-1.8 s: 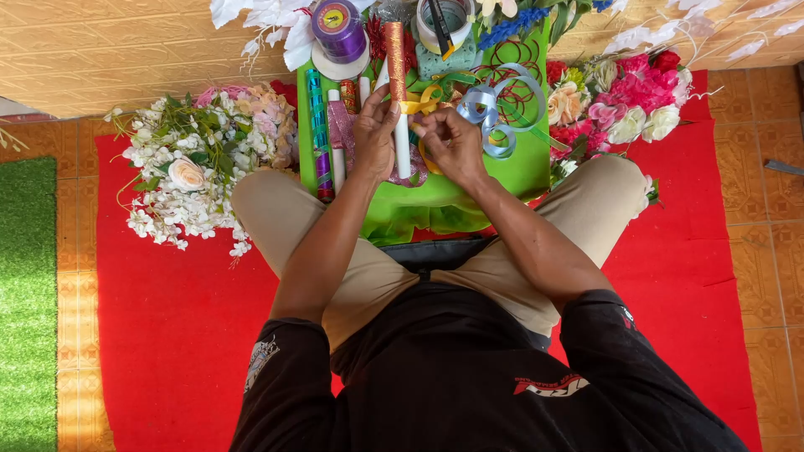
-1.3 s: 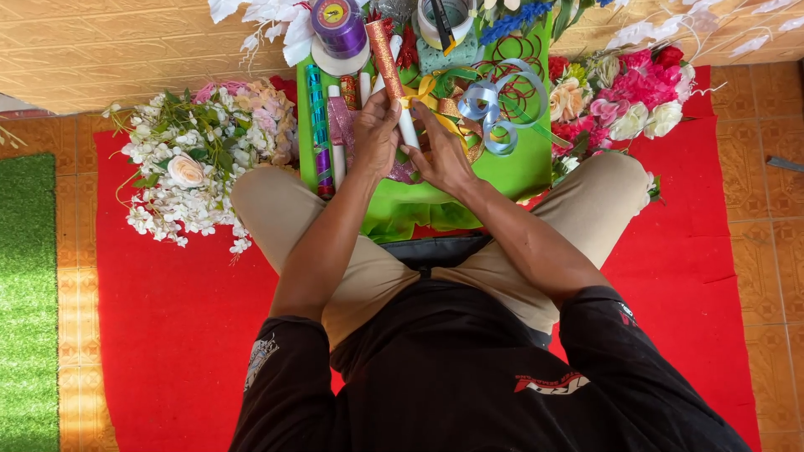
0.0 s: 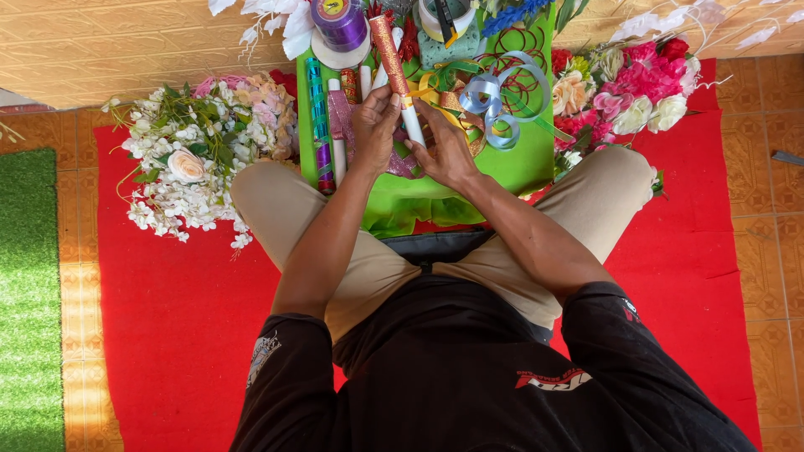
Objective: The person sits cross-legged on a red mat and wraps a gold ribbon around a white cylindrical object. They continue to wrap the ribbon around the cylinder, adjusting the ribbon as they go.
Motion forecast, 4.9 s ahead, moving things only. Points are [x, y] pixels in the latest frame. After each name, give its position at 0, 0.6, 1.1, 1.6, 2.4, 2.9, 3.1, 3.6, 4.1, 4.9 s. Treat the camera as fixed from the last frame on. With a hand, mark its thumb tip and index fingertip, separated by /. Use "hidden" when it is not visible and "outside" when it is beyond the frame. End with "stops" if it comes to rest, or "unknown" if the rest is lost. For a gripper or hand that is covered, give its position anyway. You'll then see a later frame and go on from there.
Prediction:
left hand: [397, 97]/[398, 85] [397, 97]/[399, 87] [401, 98]/[404, 89] [404, 98]/[408, 86] [402, 98]/[407, 89] [400, 95]/[405, 90] [398, 95]/[406, 88] [401, 99]/[405, 90] [412, 105]/[409, 90] [412, 106]/[410, 97]
right hand: [410, 140]/[416, 98] [410, 141]/[416, 99] [409, 144]/[416, 98] [412, 144]/[415, 97] [412, 147]/[413, 100] [412, 141]/[417, 97] [412, 140]/[418, 96] [414, 137]/[420, 94] [424, 138]/[421, 91] [428, 120]/[422, 90]

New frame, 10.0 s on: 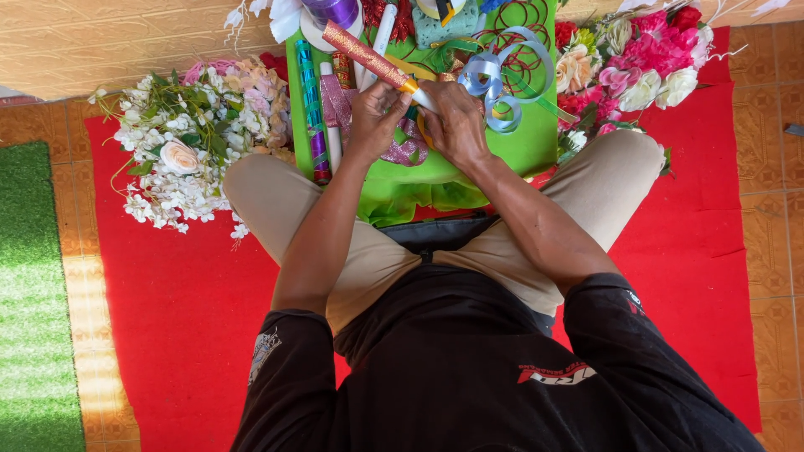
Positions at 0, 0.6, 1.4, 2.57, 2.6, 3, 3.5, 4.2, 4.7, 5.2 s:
white cylinder with copper glitter wrap: [384, 69] [381, 66] [374, 66] [368, 64] [369, 64] [374, 68] [377, 73] [364, 70] [372, 64] [371, 65]
gold satin ribbon: [411, 83] [407, 80] [405, 80] [399, 92] [398, 91] [408, 92] [426, 63] [430, 68] [403, 81] [403, 81]
left hand: [412, 95]/[412, 80] [409, 94]/[410, 76] [407, 90]/[406, 73] [377, 73]/[380, 61] [377, 73]/[381, 61] [391, 74]/[388, 58] [398, 83]/[395, 78] [393, 80]/[394, 78] [409, 93]/[404, 80] [408, 93]/[401, 80]
right hand: [423, 105]/[422, 82] [425, 105]/[419, 80] [422, 103]/[415, 78] [406, 115]/[409, 101] [403, 118]/[407, 107] [407, 108]/[402, 90] [451, 55]/[453, 34] [416, 105]/[404, 87] [420, 99]/[416, 76] [419, 101]/[417, 76]

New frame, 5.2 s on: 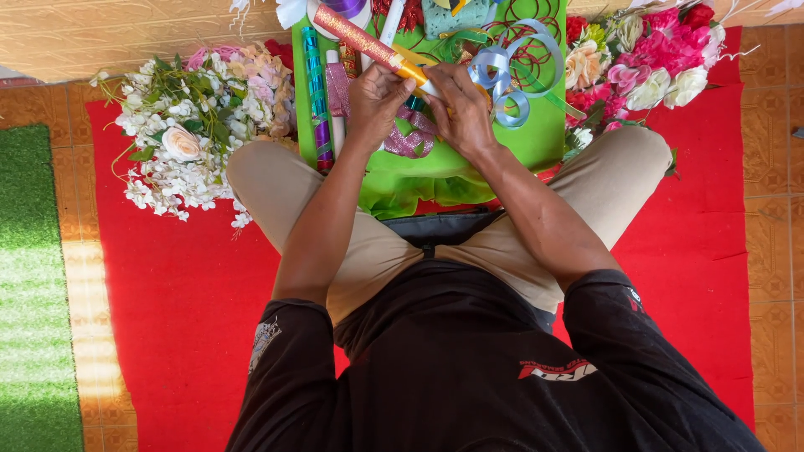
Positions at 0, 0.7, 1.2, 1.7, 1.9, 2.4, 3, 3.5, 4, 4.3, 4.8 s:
white cylinder with copper glitter wrap: [379, 53] [381, 58] [380, 58] [383, 57] [382, 57] [383, 61] [383, 59] [377, 41] [381, 29] [380, 32] [410, 30]
gold satin ribbon: [412, 70] [412, 74] [409, 72] [411, 71] [413, 72] [411, 73] [412, 73] [416, 72] [425, 57] [421, 71] [449, 62]
left hand: [416, 83]/[410, 70] [411, 82]/[410, 58] [409, 78]/[409, 57] [414, 80]/[414, 56] [421, 84]/[413, 62] [417, 84]/[413, 64] [424, 90]/[412, 61] [406, 54]/[396, 37] [410, 39]/[401, 27] [414, 46]/[405, 35] [430, 54]/[425, 45]
right hand: [427, 92]/[427, 66] [430, 88]/[431, 65] [429, 89]/[430, 70] [431, 90]/[431, 67] [431, 91]/[431, 69] [431, 90]/[432, 71] [431, 91]/[433, 67] [438, 78]/[453, 47] [439, 84]/[439, 82] [434, 77]/[439, 85] [464, 39]/[470, 43]

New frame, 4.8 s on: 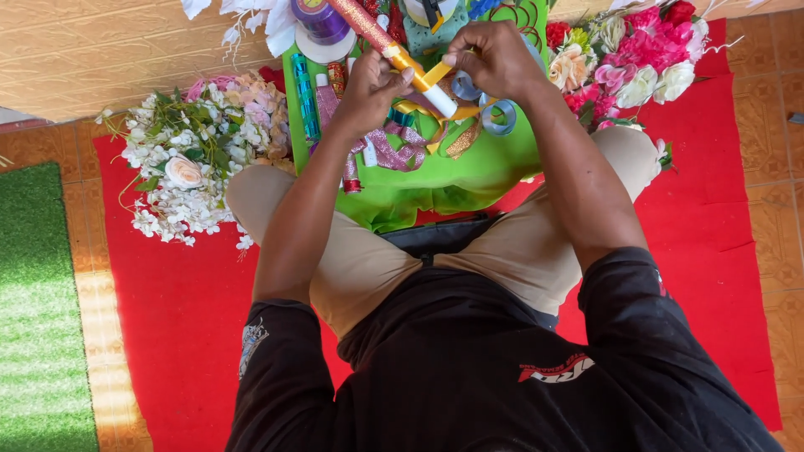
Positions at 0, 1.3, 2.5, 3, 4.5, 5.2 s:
white cylinder with copper glitter wrap: [391, 50] [355, 63] [361, 73] [366, 72] [363, 71] [371, 70]
gold satin ribbon: [431, 78] [401, 80] [393, 85] [397, 85] stops
left hand: [411, 71]/[406, 63] [388, 71]/[380, 62] [401, 96]/[384, 68] [406, 97]/[388, 68] [392, 81]/[373, 68] [397, 88]/[389, 70]
right hand: [443, 55]/[449, 58] [410, 90]/[416, 76] [410, 102]/[411, 77] [415, 102]/[416, 78] [424, 95]/[429, 102] [417, 105]/[413, 103]

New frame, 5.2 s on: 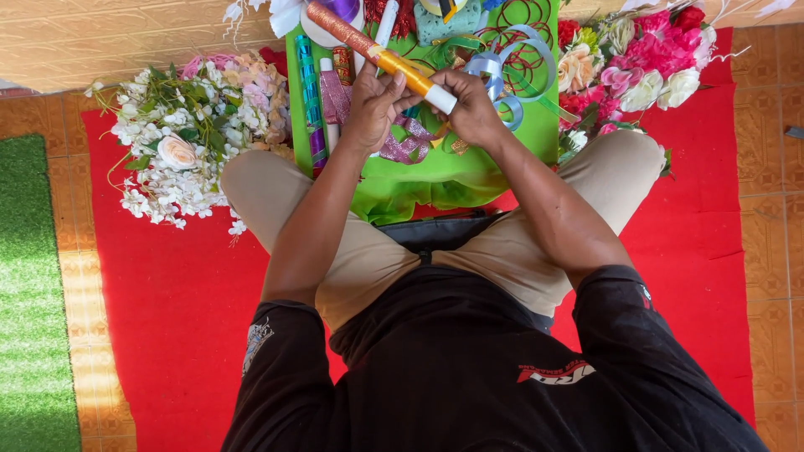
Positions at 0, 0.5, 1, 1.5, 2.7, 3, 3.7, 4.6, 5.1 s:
white cylinder with copper glitter wrap: [381, 56] [361, 55] [367, 56] [367, 60] [350, 41] [335, 0] [358, 4] [372, 62] [368, 57]
gold satin ribbon: [410, 77] [413, 86] [409, 80] [405, 75] [407, 70] [417, 31] [434, 42] [410, 85] [406, 86]
left hand: [406, 77]/[399, 58] [398, 72]/[378, 47] [402, 75]/[385, 48] [415, 84]/[388, 55] [404, 62]/[372, 31] [395, 10]/outside [428, 31]/[391, 3] [423, 93]/[397, 59] [415, 86]/[402, 61]
right hand: [426, 96]/[422, 93] [442, 96]/[442, 40] [426, 91]/[426, 66] [425, 92]/[429, 70] [424, 87]/[442, 41] [485, 40]/[465, 38] [448, 69]/[435, 59] [422, 109]/[419, 86] [414, 103]/[417, 80]

